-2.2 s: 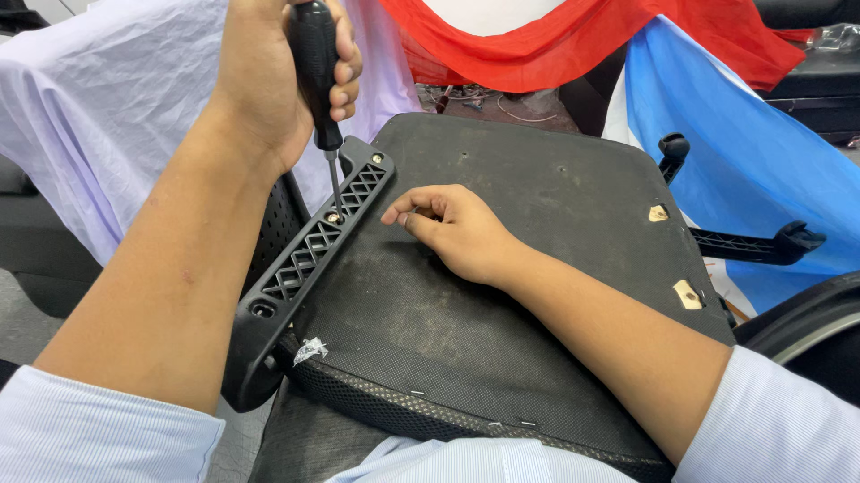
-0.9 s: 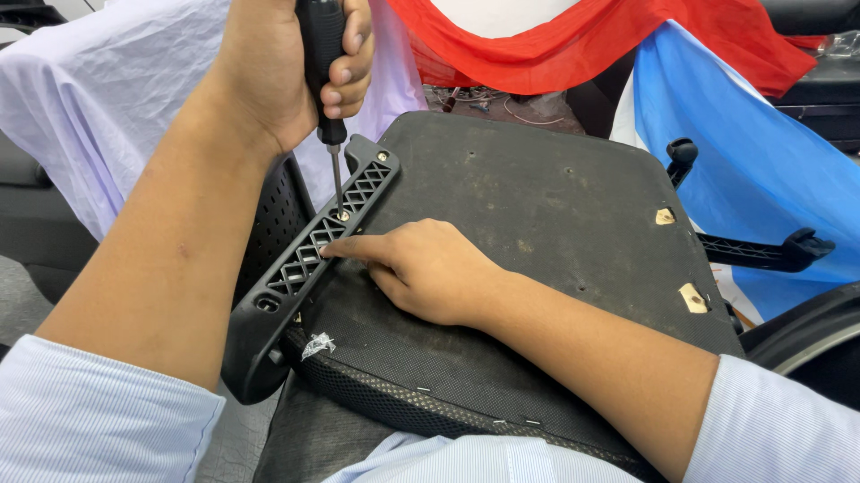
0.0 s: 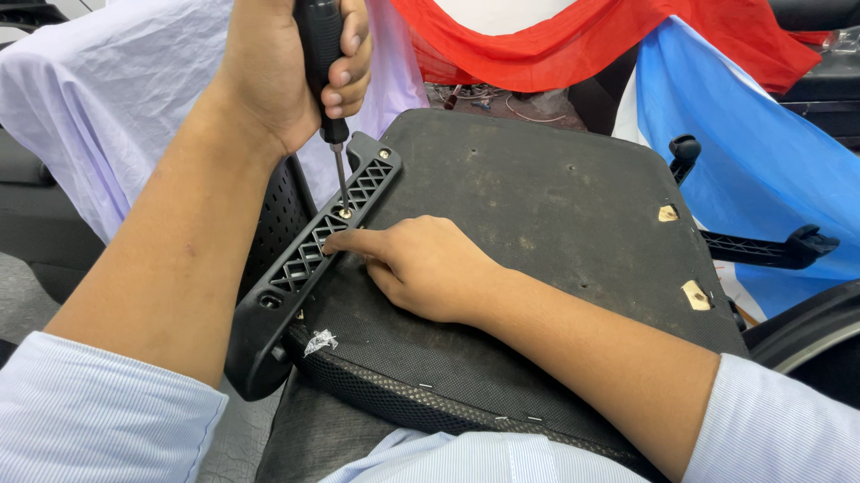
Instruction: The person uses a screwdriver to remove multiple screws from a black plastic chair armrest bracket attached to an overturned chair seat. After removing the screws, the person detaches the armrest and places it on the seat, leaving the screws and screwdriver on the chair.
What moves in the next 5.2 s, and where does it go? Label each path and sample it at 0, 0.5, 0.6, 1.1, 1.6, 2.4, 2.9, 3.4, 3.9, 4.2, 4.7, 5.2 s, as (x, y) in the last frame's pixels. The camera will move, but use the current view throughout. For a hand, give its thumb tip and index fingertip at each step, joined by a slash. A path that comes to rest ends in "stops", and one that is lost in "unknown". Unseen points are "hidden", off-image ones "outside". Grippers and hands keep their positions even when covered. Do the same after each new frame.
black-handled screwdriver: (329, 97) (341, 104) (341, 102) (301, 98) (323, 102) (350, 108) (353, 106) (336, 104) (316, 78) (333, 109) (355, 120) (369, 116)
left hand: outside/(335, 56) outside/(364, 45) outside/(370, 35) outside outside/(329, 17) (402, 33)/(371, 15) (366, 13)/(388, 41) (372, 18)/(331, 17) outside (373, 26)/(339, 11) (403, 47)/(377, 29) (413, 24)/(399, 38)

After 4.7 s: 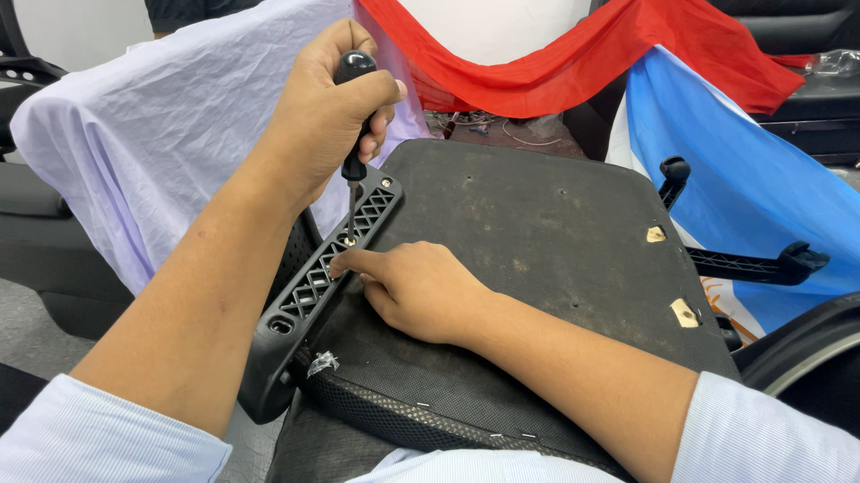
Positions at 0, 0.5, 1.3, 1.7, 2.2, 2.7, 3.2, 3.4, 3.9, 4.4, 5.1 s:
black-handled screwdriver: (355, 150) (368, 146) (361, 148) (345, 147) (360, 144) (352, 151) (346, 143) (346, 143) (335, 146) stops
left hand: (398, 83)/(373, 68) (406, 64)/(394, 75) (390, 49)/(395, 95) (383, 53)/(352, 68) (385, 54)/(385, 86) (403, 70)/(374, 74) (356, 37)/(390, 81) (359, 43)/(377, 82) (368, 54)/(341, 63) (366, 50)/(351, 74) (360, 48)/(341, 82)

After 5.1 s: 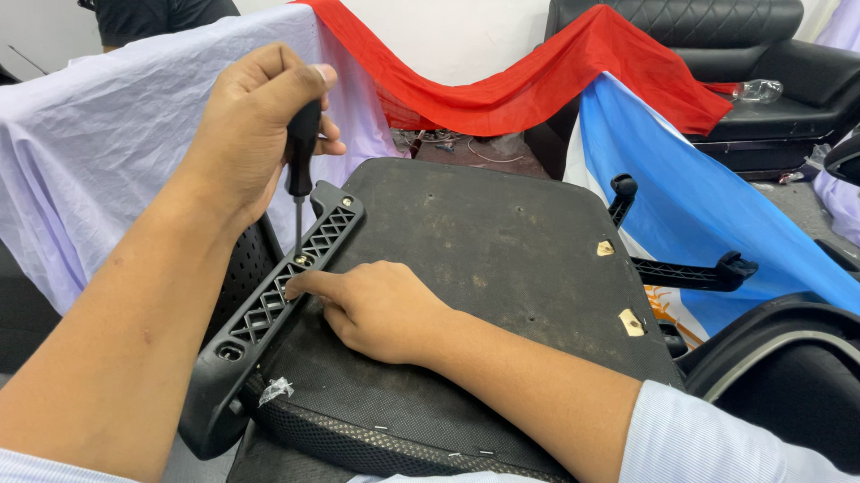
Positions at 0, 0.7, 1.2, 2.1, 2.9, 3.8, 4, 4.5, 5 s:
black-handled screwdriver: (300, 161) (289, 165) (282, 163) (277, 138) (294, 233) (303, 232) (303, 231) (289, 250) (289, 261)
brass-colored screw: (301, 260) (298, 257) (307, 261) (318, 246) hidden (396, 258) (395, 258) (466, 213) (446, 223)
left hand: (323, 69)/(305, 101) (320, 71)/(310, 112) (290, 58)/(286, 100) (266, 15)/(272, 63) (216, 192)/(243, 195) (197, 197)/(252, 198) (199, 196)/(253, 199) (197, 194)/(246, 204) (206, 203)/(254, 214)
right hand: (332, 314)/(291, 287) (330, 313)/(289, 288) (333, 314)/(291, 290) (332, 305)/(294, 287) (343, 315)/(299, 288) (371, 278)/(391, 262) (373, 273)/(390, 263) (467, 189)/(461, 198) (440, 188)/(431, 208)

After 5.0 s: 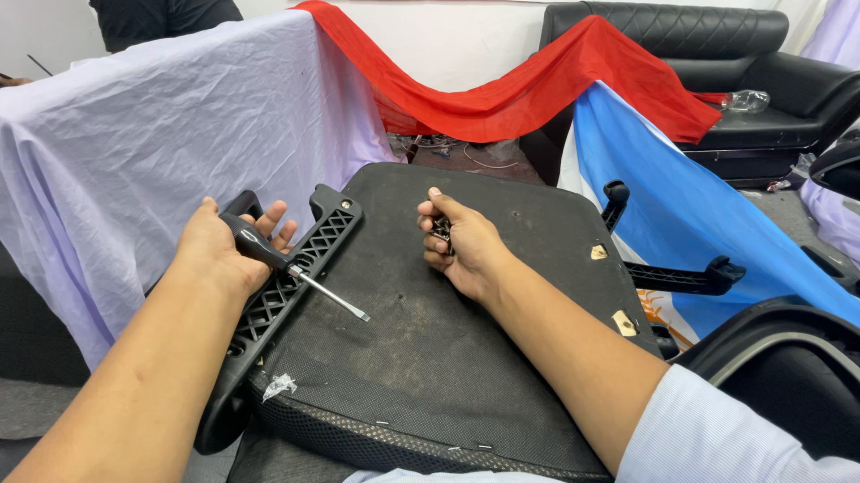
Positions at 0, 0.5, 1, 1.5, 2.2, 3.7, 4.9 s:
black-handled screwdriver: (285, 266) (290, 269) (271, 220) (294, 120) (313, 132) (347, 131) (346, 135)
left hand: (202, 207)/(249, 219) (204, 202)/(249, 219) (148, 143)/(205, 163) (253, 22)/(263, 43) (267, 36)/(284, 69) (369, 56)/(368, 94) (352, 48)/(368, 94)
right hand: (435, 193)/(426, 212) (359, 229)/(332, 224) (350, 281)/(295, 261) (346, 278)/(299, 260) (348, 281)/(297, 260) stops

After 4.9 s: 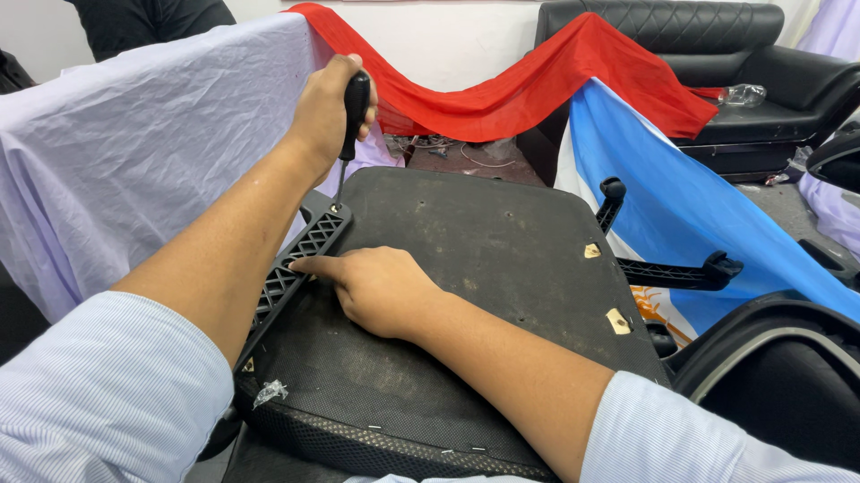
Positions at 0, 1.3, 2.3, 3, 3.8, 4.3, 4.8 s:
black-handled screwdriver: (349, 140) (339, 134) (336, 130) (333, 134) (346, 135) stops
left hand: (355, 53)/(371, 99) (334, 48)/(363, 91) (335, 45)/(357, 81) (350, 57)/(351, 71) (379, 64)/(350, 77) (364, 59)/(374, 90) (372, 62)/(352, 77)

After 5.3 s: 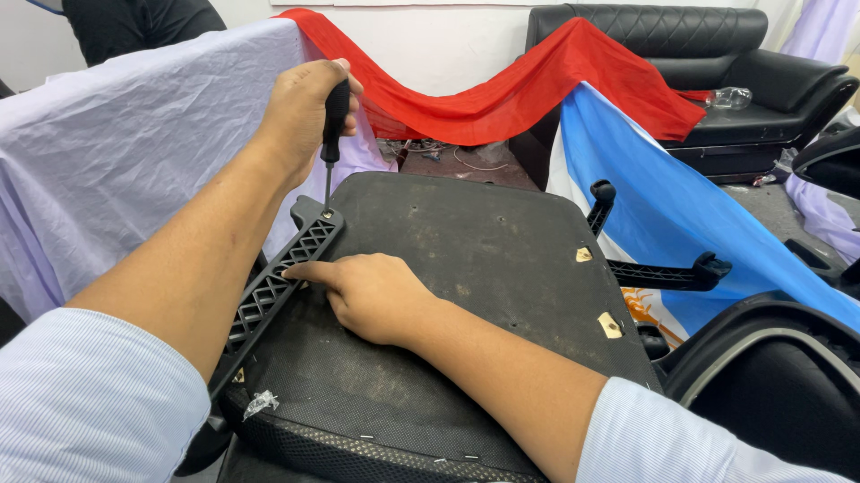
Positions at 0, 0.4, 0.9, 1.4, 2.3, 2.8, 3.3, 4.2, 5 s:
black-handled screwdriver: (331, 142) (325, 143) (317, 145) (320, 138) (311, 135) (320, 138) (327, 143) stops
left hand: (342, 63)/(355, 92) (345, 71)/(328, 82) (332, 65)/(324, 78) (311, 51)/(337, 86) (302, 46)/(313, 74) (324, 54)/(331, 81) (337, 58)/(343, 88) (343, 62)/(349, 92) (342, 60)/(349, 93)

